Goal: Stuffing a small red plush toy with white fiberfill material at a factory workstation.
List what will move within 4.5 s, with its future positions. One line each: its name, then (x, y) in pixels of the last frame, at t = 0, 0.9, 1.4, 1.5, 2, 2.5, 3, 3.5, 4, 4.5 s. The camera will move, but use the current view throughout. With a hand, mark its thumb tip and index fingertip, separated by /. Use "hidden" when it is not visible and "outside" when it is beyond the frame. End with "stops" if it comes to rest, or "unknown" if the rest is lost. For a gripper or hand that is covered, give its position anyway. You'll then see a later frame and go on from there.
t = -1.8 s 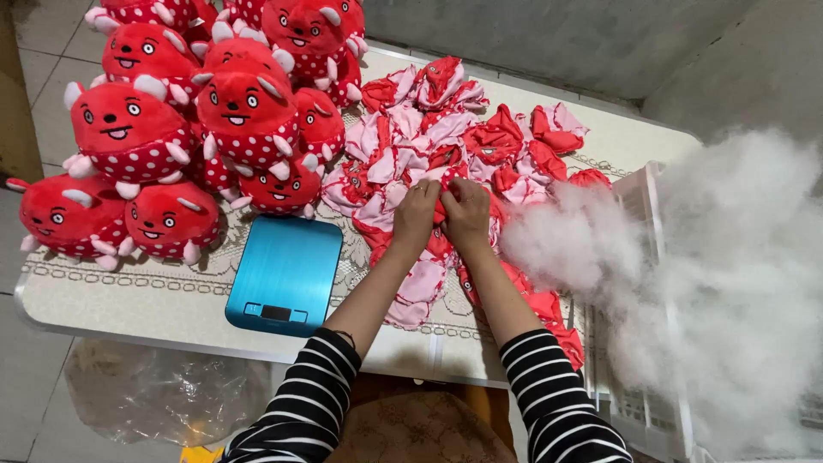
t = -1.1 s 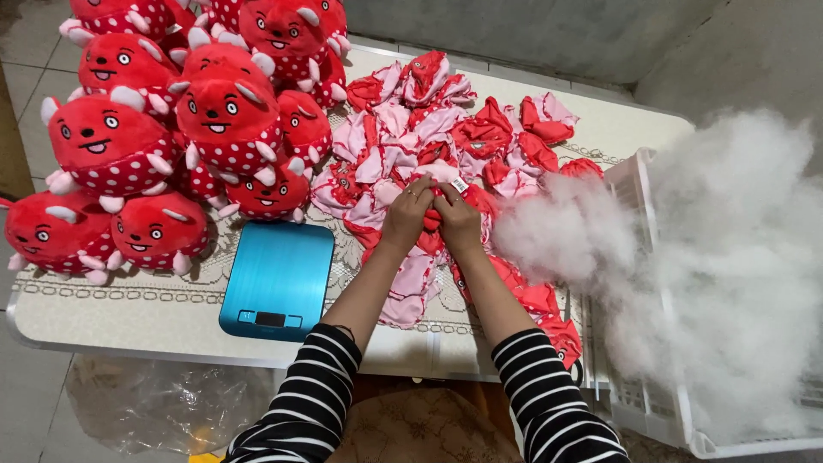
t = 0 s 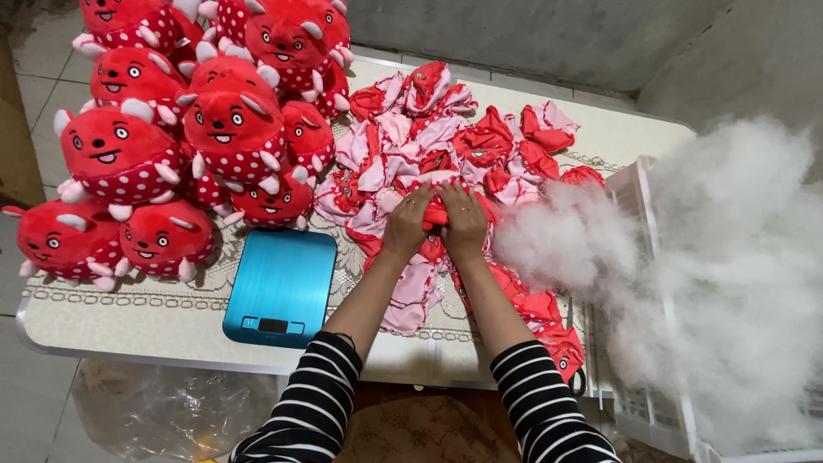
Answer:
left hand: (430, 208)/(436, 190) (428, 211)/(435, 187) (432, 223)/(432, 204) (438, 204)/(444, 191) (516, 237)/(537, 213) (510, 226)/(518, 213) (521, 229)/(526, 224) (516, 226)/(515, 225) (508, 220)/(504, 222) (481, 202)/(481, 193)
right hand: (445, 204)/(437, 189) (445, 206)/(439, 193) (444, 215)/(440, 190) (451, 222)/(452, 186) (518, 240)/(528, 218) (532, 256)/(544, 225) (534, 227)/(536, 225) (530, 227)/(530, 225) (539, 226)/(540, 228) (512, 248)/(554, 203)

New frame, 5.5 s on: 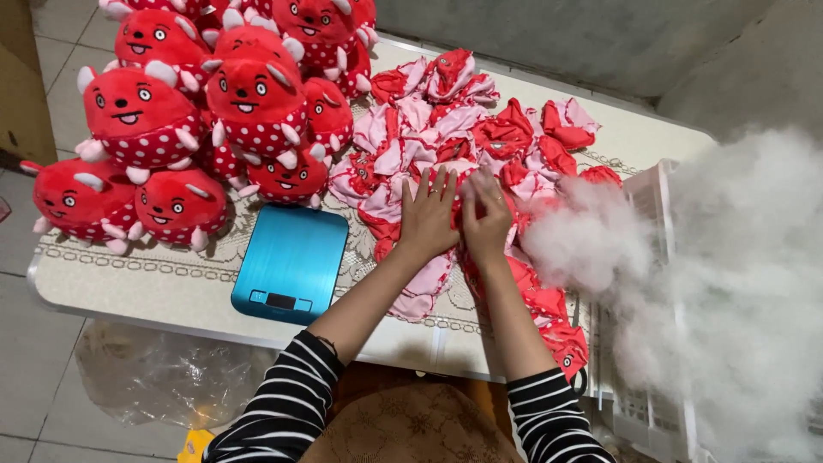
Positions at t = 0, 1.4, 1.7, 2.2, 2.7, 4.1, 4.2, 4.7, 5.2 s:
red polka-dot plush toy shell: (445, 193) (459, 186) (468, 183) (469, 187) (467, 192) (456, 197) (456, 199) (451, 202) (450, 201)
left hand: (460, 223)/(455, 174) (456, 189)/(457, 164) (471, 204)/(469, 186) (455, 199)/(475, 173) (449, 201)/(469, 179) (443, 199)/(457, 178) (446, 200)/(461, 180) (450, 207)/(452, 179) (441, 203)/(452, 180)
right hand: (469, 192)/(469, 174) (463, 185)/(470, 190) (485, 172)/(489, 173) (471, 175)/(482, 186) (466, 190)/(478, 161) (463, 184)/(461, 168) (461, 183)/(461, 168) (468, 208)/(459, 182) (459, 191)/(454, 185)

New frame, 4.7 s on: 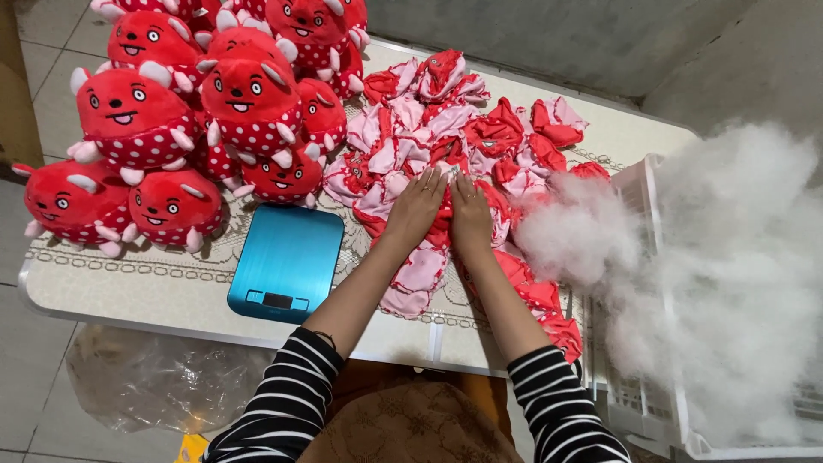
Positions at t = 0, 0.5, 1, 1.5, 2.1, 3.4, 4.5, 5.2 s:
small white fiberfill tuft: hidden hidden hidden hidden (549, 224) (537, 221) (499, 186) (466, 207)
left hand: (444, 205)/(446, 176) (435, 200)/(445, 178) (436, 200)/(444, 178) (436, 199)/(437, 198) (535, 237)/(551, 203) (521, 210)/(521, 205) (447, 207)/(458, 173) (452, 192)/(458, 159)
right hand: (461, 205)/(452, 180) (452, 189)/(447, 182) (448, 218)/(445, 181) (460, 222)/(450, 188) (530, 244)/(553, 213) (544, 219)/(545, 221) (493, 197)/(488, 184) (462, 211)/(467, 194)

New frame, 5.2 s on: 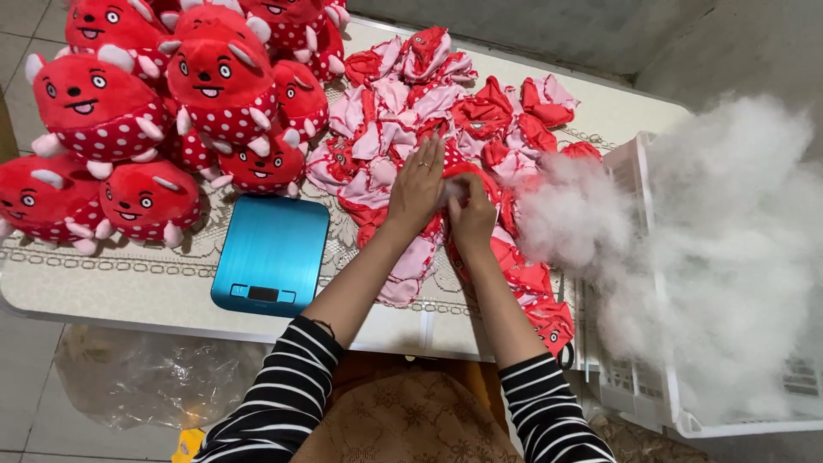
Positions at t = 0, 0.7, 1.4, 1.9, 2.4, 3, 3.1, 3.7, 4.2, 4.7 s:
red polka-dot plush toy shell: (445, 176) (440, 170) (442, 169) (434, 167) (444, 170) (439, 180) (438, 180) (432, 186) (434, 184) (431, 191)
left hand: (441, 176)/(445, 142) (435, 182)/(445, 143) (441, 185)/(435, 154) (431, 167)/(426, 132) (448, 188)/(451, 165) (417, 178)/(436, 149) (419, 181)/(436, 152) (417, 187)/(433, 169) (422, 188)/(435, 169) (415, 184)/(427, 160)
right hand: (451, 196)/(456, 179) (451, 172)/(458, 166) (459, 161)/(458, 160) (442, 178)/(444, 152) (463, 152)/(461, 148) (444, 178)/(442, 172) (444, 167)/(442, 169) (435, 163)/(431, 142) (438, 164)/(435, 137) (423, 202)/(431, 153)

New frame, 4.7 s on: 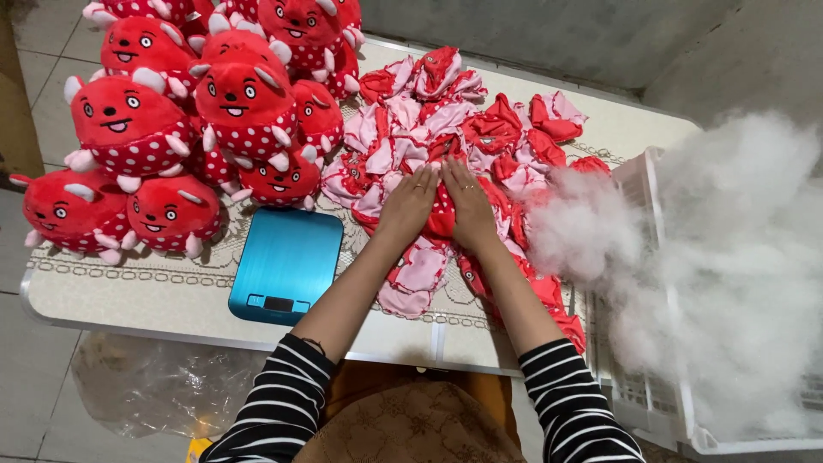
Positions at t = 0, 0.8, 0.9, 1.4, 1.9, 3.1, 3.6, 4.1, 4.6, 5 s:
red polka-dot plush toy shell: (441, 202) (443, 196) (446, 197) (447, 197) (449, 195) (450, 185) (446, 189) (453, 189) (448, 192) (446, 193)
left hand: (425, 196)/(437, 172) (436, 205)/(456, 176) (444, 208)/(466, 181) (441, 209)/(456, 196) (444, 209)/(458, 193) (443, 207)/(456, 180) (439, 200)/(446, 192) (440, 205)/(452, 183) (443, 208)/(439, 197) (440, 198)/(440, 201)
right hand: (433, 213)/(441, 166) (458, 177)/(455, 183) (460, 188)/(454, 181) (468, 193)/(465, 193) (479, 207)/(463, 172) (458, 204)/(458, 185) (443, 209)/(454, 183) (450, 213)/(454, 194) (454, 206)/(451, 184) (456, 198)/(452, 191)

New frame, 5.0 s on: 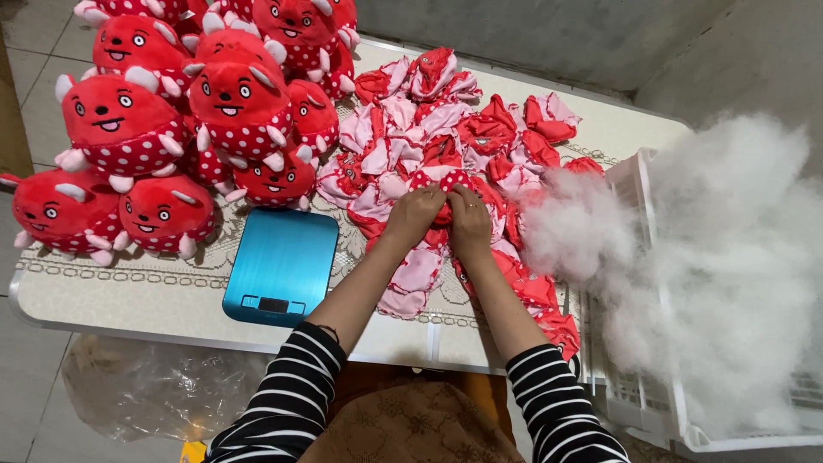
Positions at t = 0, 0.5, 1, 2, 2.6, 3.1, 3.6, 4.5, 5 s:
small white fiberfill tuft: hidden hidden hidden hidden (539, 219) (539, 228) (527, 220) (517, 195) (511, 190)
left hand: (436, 200)/(437, 203) (442, 194)/(449, 177) (440, 195)/(444, 189) (523, 216)/(542, 194) (518, 219)/(523, 205) (528, 213)/(534, 209) (526, 204)/(527, 198) (504, 188)/(509, 188) (508, 179)/(514, 173)
right hand: (453, 201)/(449, 194) (460, 203)/(451, 181) (453, 200)/(447, 183) (523, 229)/(555, 196) (526, 232)/(563, 189) (526, 235)/(555, 206) (528, 226)/(541, 195) (546, 228)/(558, 212) (525, 214)/(533, 198)

